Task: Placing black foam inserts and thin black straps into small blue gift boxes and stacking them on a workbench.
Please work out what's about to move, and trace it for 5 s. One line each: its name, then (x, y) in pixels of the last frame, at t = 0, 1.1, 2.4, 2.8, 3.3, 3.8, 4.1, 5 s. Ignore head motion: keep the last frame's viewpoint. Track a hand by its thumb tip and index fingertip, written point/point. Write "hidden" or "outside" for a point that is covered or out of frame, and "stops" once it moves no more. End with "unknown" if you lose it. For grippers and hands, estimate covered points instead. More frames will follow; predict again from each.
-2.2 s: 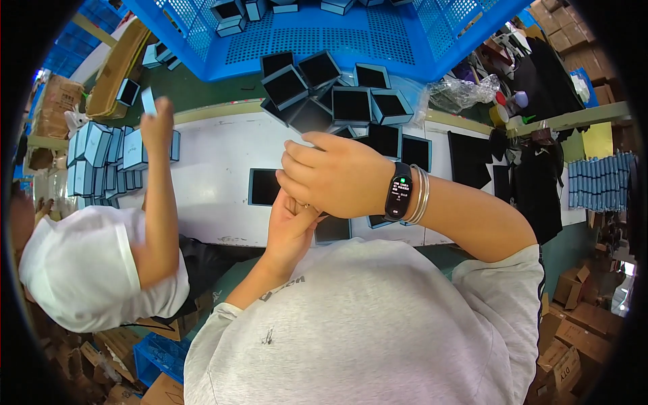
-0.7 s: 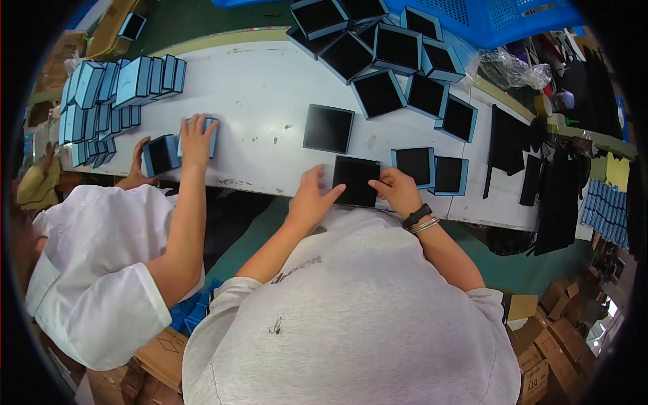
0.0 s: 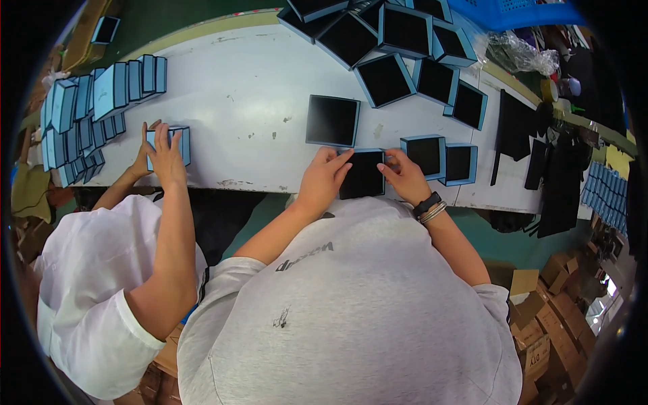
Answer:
blue gift box with black insert: (361, 173) (309, 156) (279, 153) stops
blue gift box with black insert: (423, 157) (423, 157) (423, 157) (423, 157) (370, 138) hidden hidden hidden
black foam sheet with thin strip: (514, 127) (514, 127) (425, 112) (345, 93) (317, 97) stops
square black foam insert: hidden hidden (426, 173) (426, 151) (385, 133) (403, 139) (431, 107) (457, 131)
left hand: (348, 167)/(351, 152) (291, 153)/(285, 130) (400, 160)/(395, 150) (316, 139)/(309, 131) (371, 161)/(354, 137) (385, 152)/(375, 133) (414, 130)/(421, 115) (442, 136)/(450, 115)
right hand: (379, 168)/(387, 155) (436, 129)/(441, 125) (432, 174)/(432, 153) (434, 153)/(439, 134) (398, 129)/(403, 110) (420, 133)/(422, 118) (430, 153)/(436, 115) (503, 177)/(523, 148)

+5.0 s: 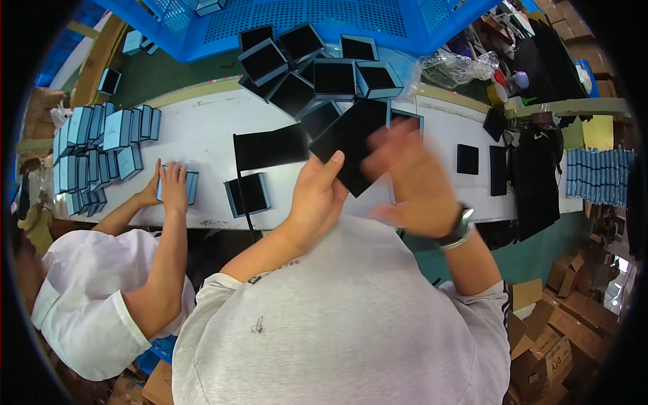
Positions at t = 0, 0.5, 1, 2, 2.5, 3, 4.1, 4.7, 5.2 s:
blue gift box with black insert: hidden hidden (315, 174) (315, 174) (315, 174) (315, 174) (335, 176) (340, 176) (344, 180)
square black foam insert: (352, 145) (358, 149) (386, 190) (373, 172) (356, 171) (346, 178) (337, 173) (340, 176) (344, 179)
left hand: (337, 151)/(346, 135) (338, 180)/(339, 155) (371, 204)/(374, 187) (370, 191)/(368, 167) (355, 187)/(353, 157) (334, 198)/(335, 166) (332, 192)/(312, 160) (335, 199)/(318, 160) (330, 194)/(327, 160)
right hand: (404, 170)/(407, 137) (340, 227)/(325, 176) (420, 118)/(424, 80) (392, 165)/(401, 125) (376, 185)/(370, 148) (376, 189)/(372, 153) (348, 188)/(358, 166) (352, 190)/(362, 176) (355, 176)/(364, 181)

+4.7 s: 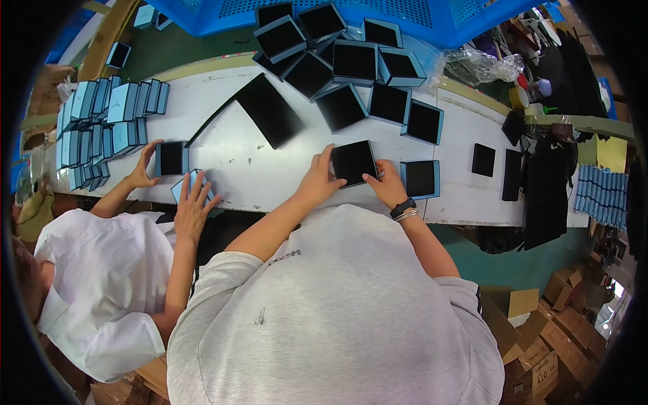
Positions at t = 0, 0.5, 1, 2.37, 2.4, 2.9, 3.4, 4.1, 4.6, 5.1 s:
blue gift box with black insert: (353, 163) (357, 167) (356, 178) (269, 136) (261, 139) (262, 133) (244, 129) (223, 123) (211, 127) (211, 127)
blue gift box with black insert: (420, 178) (420, 178) (420, 178) (420, 178) (420, 178) (407, 161) (312, 148) (312, 148) (313, 141) (307, 141)
black foam sheet with thin strip: (268, 109) (268, 109) (270, 103) (481, 141) stops
square black foam insert: (353, 162) (357, 166) (355, 177) (266, 136) (258, 138) (259, 132) (243, 128) (222, 122) (210, 126) (210, 126)
left hand: (346, 186)/(332, 144) (341, 180)/(341, 144) (274, 127)/(248, 125) (271, 162)/(269, 139) (263, 161)/(258, 139) (279, 163)/(270, 145) (280, 149)/(263, 130) (252, 136)/(242, 121) (316, 164)/(305, 144) (311, 171)/(299, 154)
right hand: (364, 178)/(376, 165) (369, 164)/(377, 170) (371, 171)/(381, 181) (472, 170)/(469, 170) (459, 170)/(459, 171) (412, 175)/(417, 173) (346, 172)/(344, 151) (393, 158)/(391, 157) stops

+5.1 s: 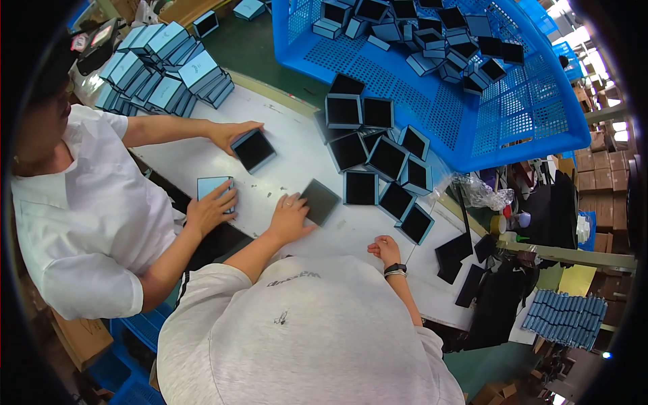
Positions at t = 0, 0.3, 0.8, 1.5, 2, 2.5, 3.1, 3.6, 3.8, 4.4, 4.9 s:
blue gift box with black insert: (318, 201) (264, 161) (288, 142) hidden hidden hidden hidden hidden hidden hidden hidden
blue gift box with black insert: (343, 110) (343, 110) (343, 110) (344, 108) (313, 119) (244, 117) stops
blue gift box with black insert: (327, 129) (327, 129) (327, 129) (327, 129) (327, 129) (332, 120) (260, 162) (235, 152) (235, 152) hidden hidden
blue gift box with black insert: (347, 151) (347, 151) (347, 151) (347, 151) (347, 151) (351, 150) (293, 182) (249, 172) stops
blue gift box with black insert: (360, 188) (360, 188) (360, 188) (360, 188) (360, 188) (360, 188) (360, 188) (363, 202) (355, 208) (285, 181) (285, 181)
left hand: (313, 227)/(308, 209) (303, 194)/(290, 175) (292, 162)/(289, 150) (332, 144)/(336, 124) (297, 136)/(300, 130) (336, 150)/(338, 134) (268, 179)/(266, 177) (345, 219)/(349, 208) (332, 220)/(335, 219) (324, 222)/(333, 210) (375, 164)/(365, 167)
right hand: (377, 239)/(376, 239) (376, 238)/(375, 238) (375, 239)/(373, 239) (376, 239)/(373, 239) (377, 242)/(372, 240) (383, 240)/(377, 242) (384, 240)/(378, 241) (383, 239)/(377, 239) (381, 240)/(376, 239) (380, 239)/(376, 238) (377, 259)/(376, 255)

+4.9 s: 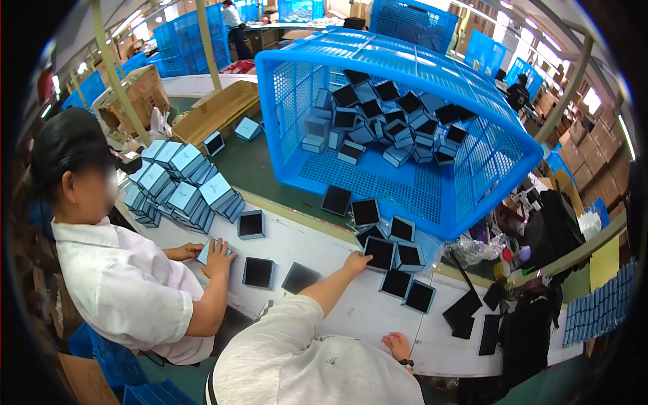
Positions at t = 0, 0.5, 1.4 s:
blue gift box with black insert: (379, 253) (324, 294) (320, 307)
left hand: (372, 255)/(365, 259) (314, 298)/(307, 291) (315, 314)/(308, 298)
right hand: (392, 336)/(390, 333) (382, 323)/(382, 319) (371, 296)/(384, 276)

